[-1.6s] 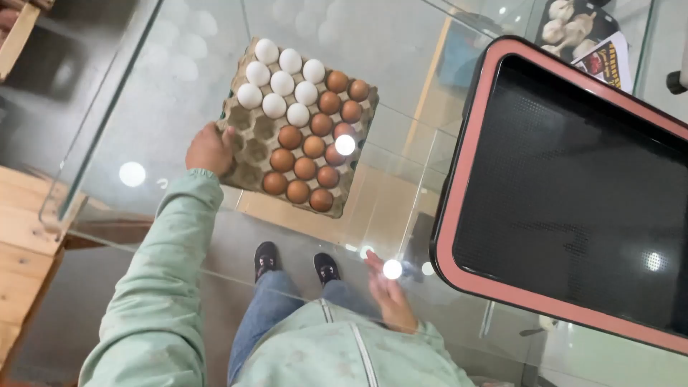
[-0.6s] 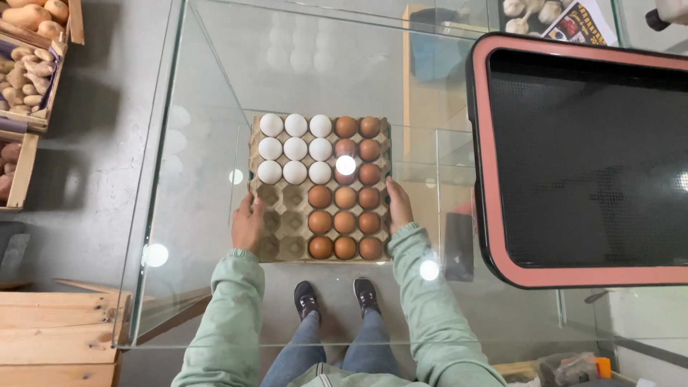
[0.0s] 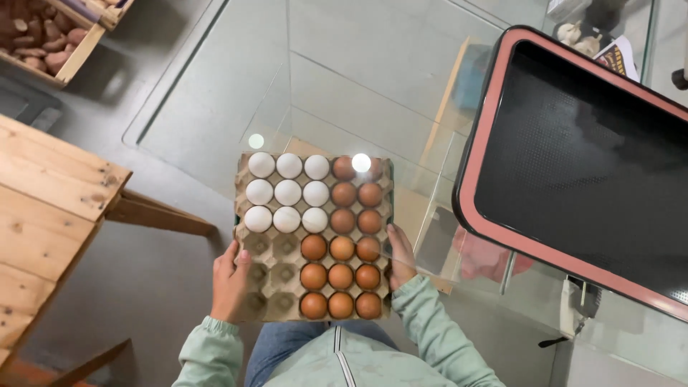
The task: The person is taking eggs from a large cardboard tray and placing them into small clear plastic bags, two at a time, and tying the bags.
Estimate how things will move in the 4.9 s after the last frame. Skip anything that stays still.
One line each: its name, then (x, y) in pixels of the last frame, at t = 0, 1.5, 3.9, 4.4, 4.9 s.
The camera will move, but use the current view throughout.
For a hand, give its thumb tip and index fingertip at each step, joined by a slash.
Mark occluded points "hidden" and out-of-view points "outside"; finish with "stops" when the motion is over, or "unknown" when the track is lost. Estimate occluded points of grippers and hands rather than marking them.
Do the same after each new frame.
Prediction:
cardboard egg tray: (314, 235) (299, 141) hidden hidden (355, 164)
small clear plastic bag: hidden hidden outside outside (613, 285)
left hand: (244, 252)/(234, 242) (250, 127)/(253, 116) unknown
right hand: (390, 223)/(389, 219) (371, 145)/(365, 139) outside outside (618, 303)/(623, 300)

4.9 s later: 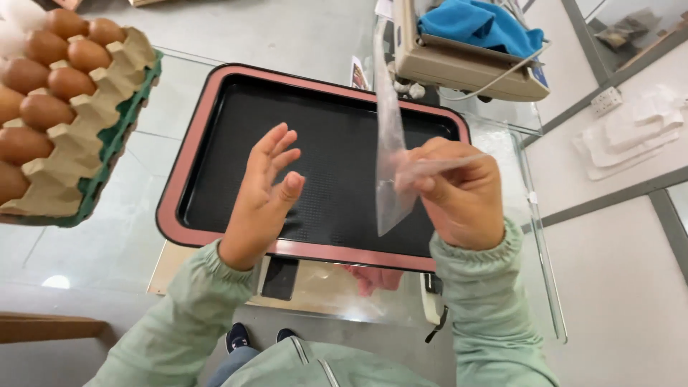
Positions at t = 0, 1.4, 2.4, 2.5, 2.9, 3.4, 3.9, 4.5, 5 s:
small clear plastic bag: (396, 151) (160, 155) (84, 303) (93, 309) (133, 278) (116, 285) (111, 282) (104, 250) (30, 235)
brown egg: (5, 181) (5, 181) (5, 181) (5, 181) (5, 181) (5, 181) (5, 181) (5, 181) (9, 167)
left hand: (296, 176)/(282, 131) (139, 153)/(131, 122) (34, 263)/(34, 270) (63, 262)/(44, 270) (111, 314)/(137, 253) (30, 360)/(45, 347) (42, 340)/(32, 328) (16, 257)/(45, 287) outside
right hand: (414, 175)/(420, 171) (211, 133)/(212, 132) (161, 298)/(192, 269) (161, 290)/(181, 263) (167, 296)/(194, 274) (153, 282)/(180, 286) (144, 301)/(156, 279) (144, 238)/(165, 253) outside

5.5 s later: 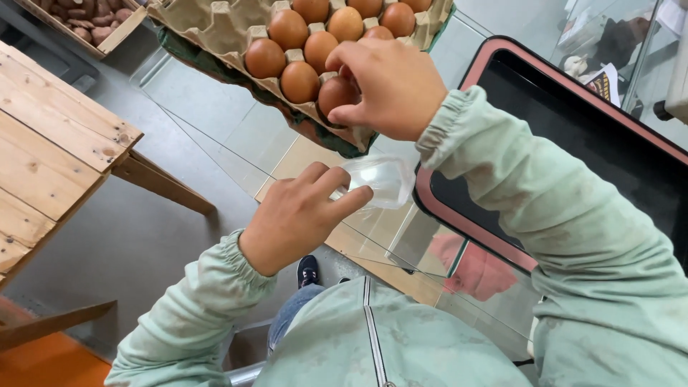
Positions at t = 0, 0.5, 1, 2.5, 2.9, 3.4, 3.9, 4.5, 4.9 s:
small clear plastic bag: (378, 183) (374, 196) (369, 195) (368, 195) (370, 195) (377, 199) (385, 201) (368, 210) (366, 211)
brown egg: (339, 99) (380, 183) (390, 193) (374, 200) (374, 201) (373, 205) hidden hidden hidden
brown egg: (300, 82) (300, 82) (300, 82) (293, 81) (294, 84) (379, 118) (407, 195) (362, 196) (358, 200)
left hand: (322, 193)/(355, 193) (364, 199)/(374, 189) (380, 214)/(349, 158) (357, 217)/(355, 162) (355, 208)/(359, 158) (366, 240)/(373, 161) (370, 211)/(387, 147) (372, 224)/(373, 142) (362, 224)/(368, 142)
right hand: (335, 117)/(337, 69) (381, 199)/(372, 169) (396, 211)/(381, 178) (317, 84)/(290, 76) (323, 90)/(287, 80) (384, 140)/(374, 100) (414, 211)/(401, 177) (365, 211)/(362, 186) (361, 209)/(358, 197)

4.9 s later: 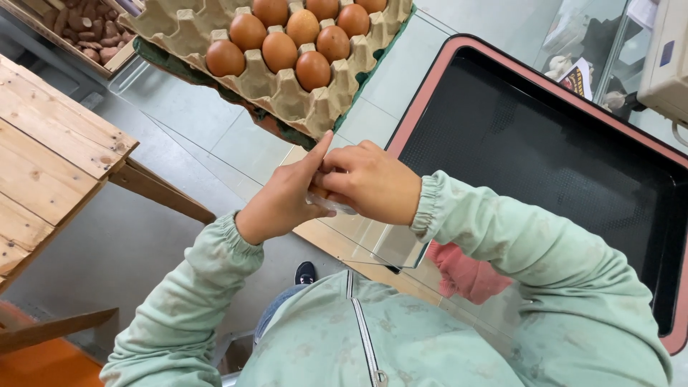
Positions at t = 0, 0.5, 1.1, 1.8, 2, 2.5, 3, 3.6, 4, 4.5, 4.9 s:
small clear plastic bag: (331, 201) (335, 186) (345, 186) (336, 190) (332, 191) (343, 188) (348, 178) (441, 141) (476, 155) (488, 164) (483, 193)
brown egg: hidden hidden (352, 188) hidden hidden hidden (317, 198) (409, 167) (445, 180) (458, 188) hidden
brown egg: (323, 190) (321, 191) (320, 191) hidden hidden hidden hidden (449, 167) (484, 181) (495, 182) hidden
brown egg: (313, 70) (313, 70) (310, 68) (344, 174) (342, 180) (340, 175) (379, 164) (436, 148) (468, 162) (477, 174) (476, 196)
left hand: (330, 215)/(330, 134) (330, 209)/(332, 135) (342, 221)/(331, 136) (347, 210)/(333, 140) (353, 207)/(341, 145) (349, 203)/(350, 154) (339, 185)/(334, 178) (415, 116)/(408, 123) (440, 122)/(441, 128) (464, 162)/(472, 149) (463, 202)/(466, 177)
right hand: (326, 199)/(322, 187) (344, 216)/(322, 178) (308, 83)/(315, 58) (340, 185)/(342, 153) (340, 196)/(350, 161) (360, 199)/(367, 186) (374, 175)/(379, 163) (493, 144)/(509, 130) (520, 159)/(533, 153) (502, 201)/(548, 109) (514, 202)/(529, 206)

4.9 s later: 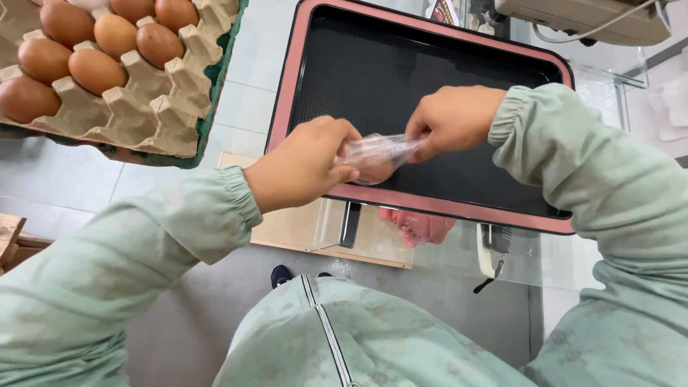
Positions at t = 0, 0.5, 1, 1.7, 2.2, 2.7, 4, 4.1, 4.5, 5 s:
small clear plastic bag: (376, 156) (373, 160) (365, 140) (381, 135) (381, 123) (369, 120) (382, 131) stops
brown egg: (372, 161) (371, 165) (375, 157) (380, 146) (379, 132) hidden (381, 138) stops
left hand: (357, 173)/(355, 146) (342, 163)/(349, 170) (358, 163)/(362, 159) (381, 105)/(386, 99) (383, 92)/(385, 84) (369, 89)/(366, 79) (375, 116)/(376, 98) (374, 117)/(373, 101) (369, 112)/(354, 103) (373, 103)/(381, 107)
right hand: (408, 155)/(424, 153) (404, 139)/(406, 160) (376, 158)/(353, 125) (374, 126)/(380, 128) (379, 113)/(383, 105) (381, 105)/(375, 96) (384, 117)/(390, 91) (382, 115)/(387, 94) (382, 108)/(384, 86) (389, 107)/(375, 86)

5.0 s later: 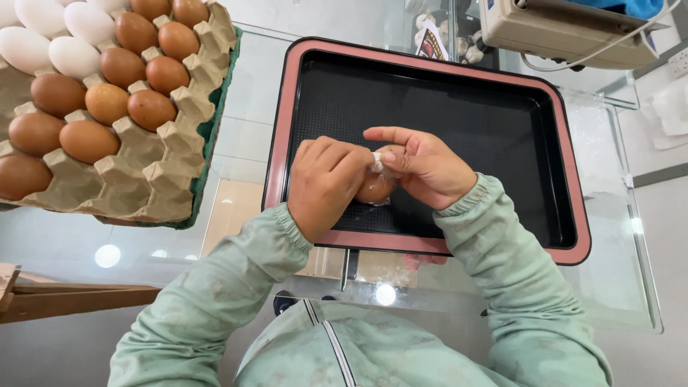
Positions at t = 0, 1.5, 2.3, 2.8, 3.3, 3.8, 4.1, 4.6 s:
small clear plastic bag: (375, 180) (375, 176) (364, 174) (366, 174) (366, 170) (353, 190) (368, 173) (340, 76)
brown egg: hidden hidden hidden hidden hidden hidden (351, 185) (326, 86)
brown egg: (374, 187) (377, 182) (369, 177) (369, 177) (367, 176) (377, 175) (383, 174) (353, 70)
left hand: (364, 155)/(373, 159) (363, 165)/(363, 164) (351, 157)/(349, 157) (358, 144)/(355, 146) (376, 143)/(372, 143) (380, 136)/(377, 135) (334, 106)/(332, 88) (271, 85)/(278, 69)
right hand: (381, 157)/(366, 133) (395, 146)/(397, 130) (390, 138)/(392, 130) (379, 153)/(374, 142) (371, 147)/(384, 117) (358, 172)/(369, 123) (373, 146)/(381, 131) (350, 31)/(347, 30)

